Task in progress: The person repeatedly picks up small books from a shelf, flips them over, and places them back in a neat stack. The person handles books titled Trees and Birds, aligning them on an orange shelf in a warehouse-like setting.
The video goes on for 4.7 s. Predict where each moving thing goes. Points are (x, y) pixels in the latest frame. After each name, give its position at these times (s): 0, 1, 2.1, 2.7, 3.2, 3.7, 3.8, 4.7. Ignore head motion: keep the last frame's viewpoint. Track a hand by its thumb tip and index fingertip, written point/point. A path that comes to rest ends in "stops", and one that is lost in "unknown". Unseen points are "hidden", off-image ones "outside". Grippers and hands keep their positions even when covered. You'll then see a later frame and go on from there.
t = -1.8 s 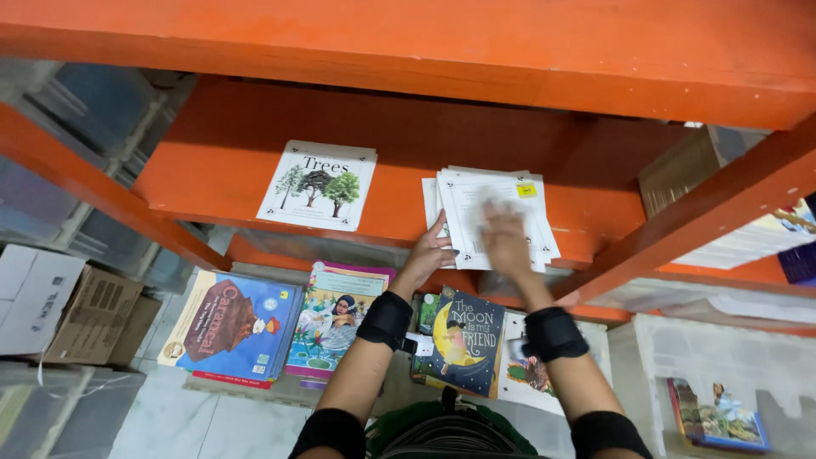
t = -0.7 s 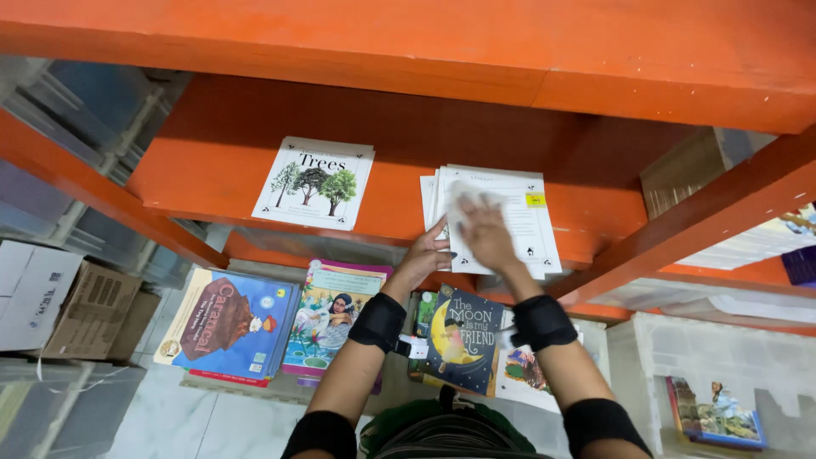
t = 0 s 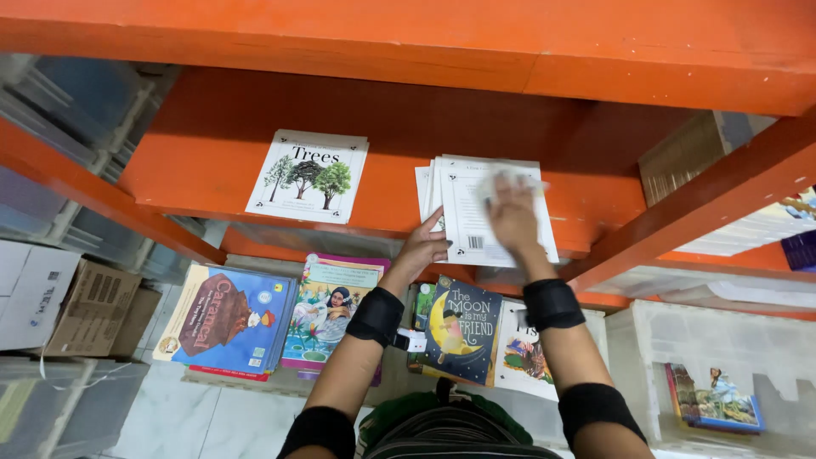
white wiping cloth: (510, 189) (471, 210) (549, 191) (581, 206) stops
white Trees book: (495, 212) (496, 213) (495, 214) (526, 216) (453, 212) (303, 175) stops
left hand: (449, 243)/(441, 207) (449, 247)/(445, 209) (449, 244)/(445, 207) (507, 249)/(511, 217) (429, 274)/(432, 249) (268, 209)/(264, 185) (266, 198)/(260, 179) (262, 191)/(251, 177)
right hand: (486, 201)/(498, 173) (457, 235)/(465, 206) (527, 203)/(545, 179) (527, 260)/(529, 226) (495, 258)/(511, 236) (343, 212)/(359, 168) (334, 202)/(348, 166) (339, 197)/(354, 173)

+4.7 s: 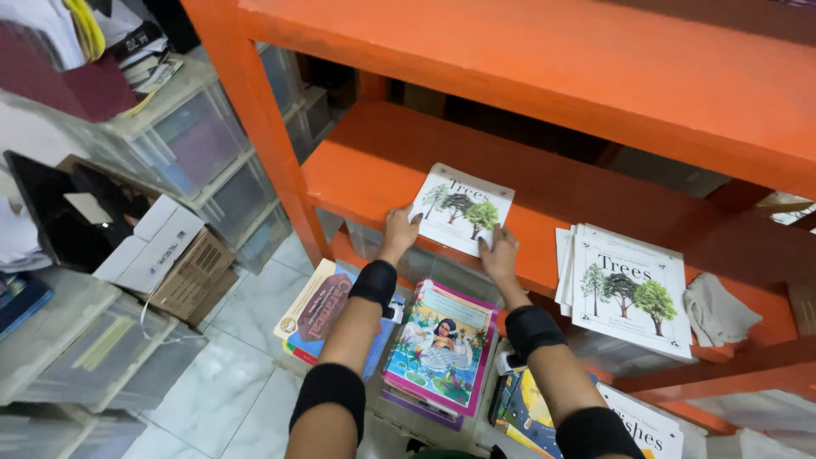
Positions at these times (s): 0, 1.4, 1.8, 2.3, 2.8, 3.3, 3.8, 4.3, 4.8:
white wiping cloth: (718, 311) (580, 278) (642, 261) (637, 291) (616, 290) (617, 286) (657, 279) (600, 265) (644, 263)
white Trees book: (460, 209) (477, 218) stops
left hand: (419, 215)/(412, 201) (579, 318)/(556, 286) (583, 311)/(562, 279) (574, 327)/(561, 274) (572, 317)/(564, 258) (569, 311)/(561, 256) (598, 287)/(605, 271) (584, 291)/(594, 281) (579, 293)/(589, 280)
right hand: (482, 238)/(500, 221) (587, 296)/(600, 272) (635, 265)/(650, 249) (629, 301)/(643, 277) (608, 304)/(619, 276) (611, 300)/(623, 273) (647, 287)/(663, 268) (597, 272)/(609, 248) (637, 265)/(658, 250)

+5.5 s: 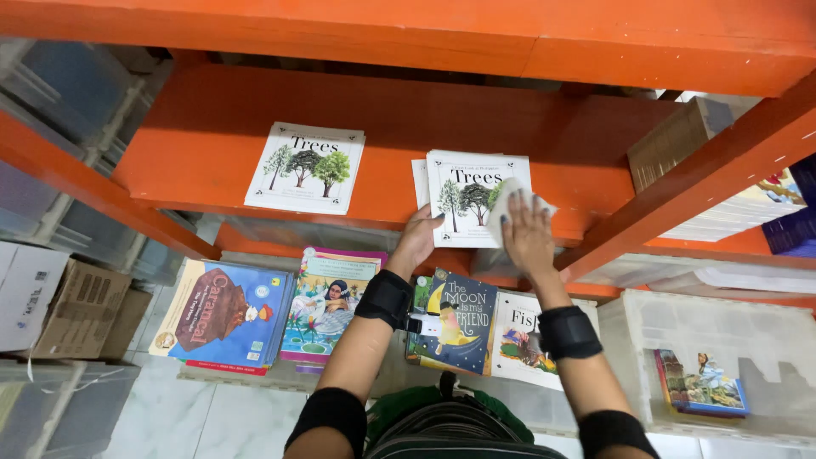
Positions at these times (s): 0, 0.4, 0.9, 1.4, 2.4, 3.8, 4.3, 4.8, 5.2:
white wiping cloth: (513, 208) (448, 200) (471, 194) (524, 181) (500, 173) (479, 200) (501, 175) (469, 220) (537, 218)
white Trees book: (479, 200) (482, 207) (485, 205) (510, 186) (475, 206) (478, 210) (477, 210) (486, 218) (481, 219)
left hand: (444, 217)/(450, 203) (431, 208)/(443, 204) (438, 204)/(450, 199) (453, 230)/(439, 191) (431, 248)/(422, 214) (429, 252)/(423, 215) (430, 249)/(417, 219) (429, 252)/(416, 211) (434, 248)/(429, 236)
right hand: (504, 220)/(514, 191) (440, 226)/(439, 201) (456, 210)/(463, 186) (505, 187)/(518, 165) (485, 181)/(495, 160) (458, 214)/(476, 186) (475, 185)/(489, 161) (455, 236)/(460, 207) (540, 219)/(540, 204)

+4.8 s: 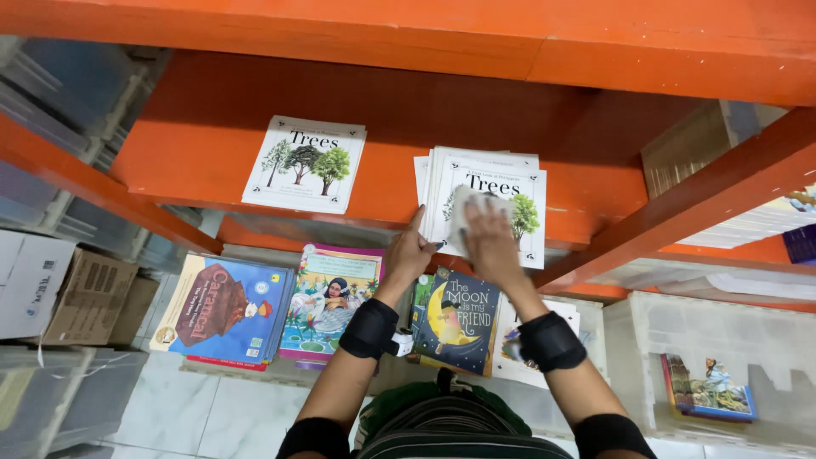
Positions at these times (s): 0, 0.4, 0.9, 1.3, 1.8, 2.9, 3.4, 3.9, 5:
white wiping cloth: (474, 214) (544, 209) (581, 198) (503, 203) (530, 179) (513, 165) (505, 192) (455, 196) (569, 200)
white Trees book: (492, 212) (487, 212) (501, 124) (493, 201) (491, 202) (492, 206) (491, 207) (494, 208) (498, 206)
left hand: (434, 247)/(420, 206) (439, 243)/(434, 230) (460, 186)/(459, 174) (463, 256)/(469, 249) (456, 256)/(459, 251) (459, 258)/(460, 254) (454, 258)/(455, 256) (457, 257)/(457, 256) (459, 245)/(464, 243)
right hand: (460, 231)/(465, 200) (549, 212)/(549, 196) (605, 203)/(589, 184) (517, 210)/(517, 196) (509, 184)/(523, 161) (492, 175)/(503, 153) (498, 212)/(501, 184) (448, 211)/(444, 183) (571, 211)/(589, 187)

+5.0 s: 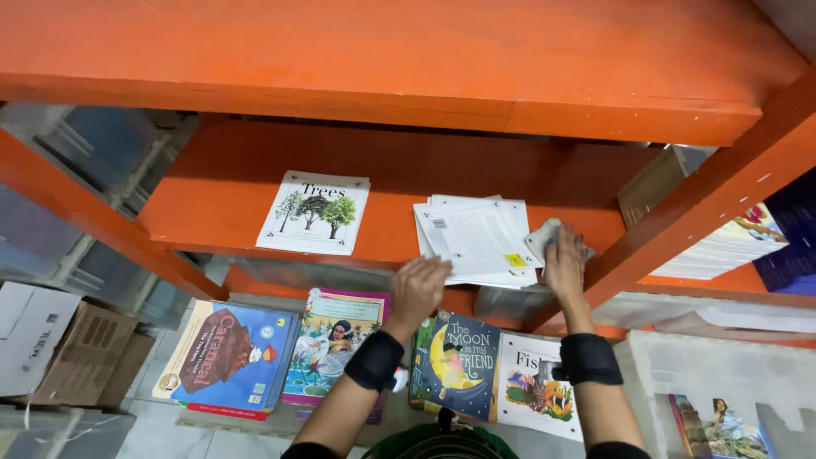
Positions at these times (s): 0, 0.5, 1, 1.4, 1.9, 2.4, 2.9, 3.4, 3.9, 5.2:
white wiping cloth: (549, 238) (558, 243) (558, 243) (558, 243) (558, 243) (549, 234) (542, 236) (535, 233) (537, 232) (507, 205)
white Trees book: (478, 238) (422, 190) (318, 194) stops
white Birds book: hidden (495, 229) (495, 229) (495, 229) (495, 229) (495, 229) (477, 230) stops
left hand: (445, 274)/(449, 272) (345, 236)/(344, 240) (260, 223)/(255, 223) (260, 226)/(255, 227) (255, 229)/(238, 219) (370, 232)/(368, 221) (449, 256)/(423, 238) (461, 234)/(442, 222) (444, 250)/(425, 227) (438, 237)/(428, 235)
right hand: (549, 246)/(564, 225) (453, 241)/(461, 213) (340, 220)/(352, 197) (340, 222)/(359, 202) (348, 225)/(358, 218) (530, 232)/(539, 219) (523, 242)/(534, 235) (523, 241)/(531, 235) (524, 241)/(532, 238) (500, 219)/(512, 199)

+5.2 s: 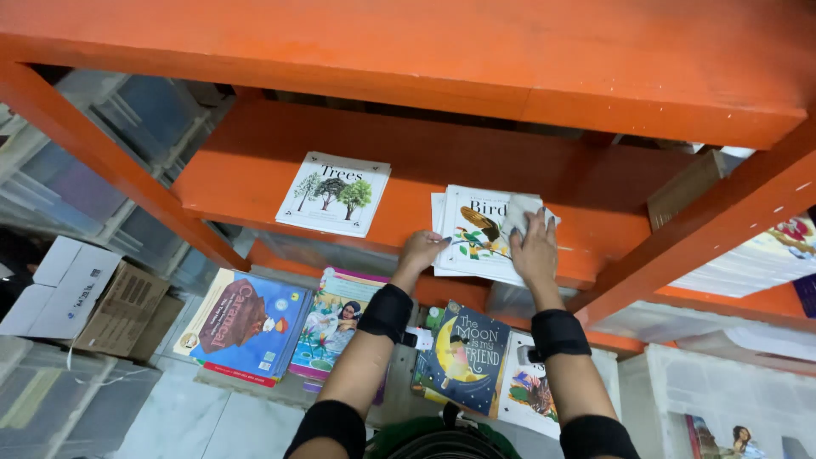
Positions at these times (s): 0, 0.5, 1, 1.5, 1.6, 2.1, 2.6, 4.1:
white wiping cloth: (525, 215) (528, 219) (467, 238) (452, 213) (459, 208) (467, 223) (528, 214) (470, 227)
left hand: (449, 244)/(439, 241) (455, 241)/(448, 234) (445, 241)/(445, 228) (446, 256)/(446, 228) (447, 255)/(445, 229) (433, 235)/(442, 234) (441, 248)/(440, 229) (444, 233)/(450, 230)
right hand: (514, 231)/(529, 211) (510, 234)/(523, 211) (460, 264)/(456, 232) (445, 232)/(448, 207) (450, 228)/(453, 203) (450, 236)/(452, 216) (505, 230)/(511, 214) (454, 242)/(466, 219)

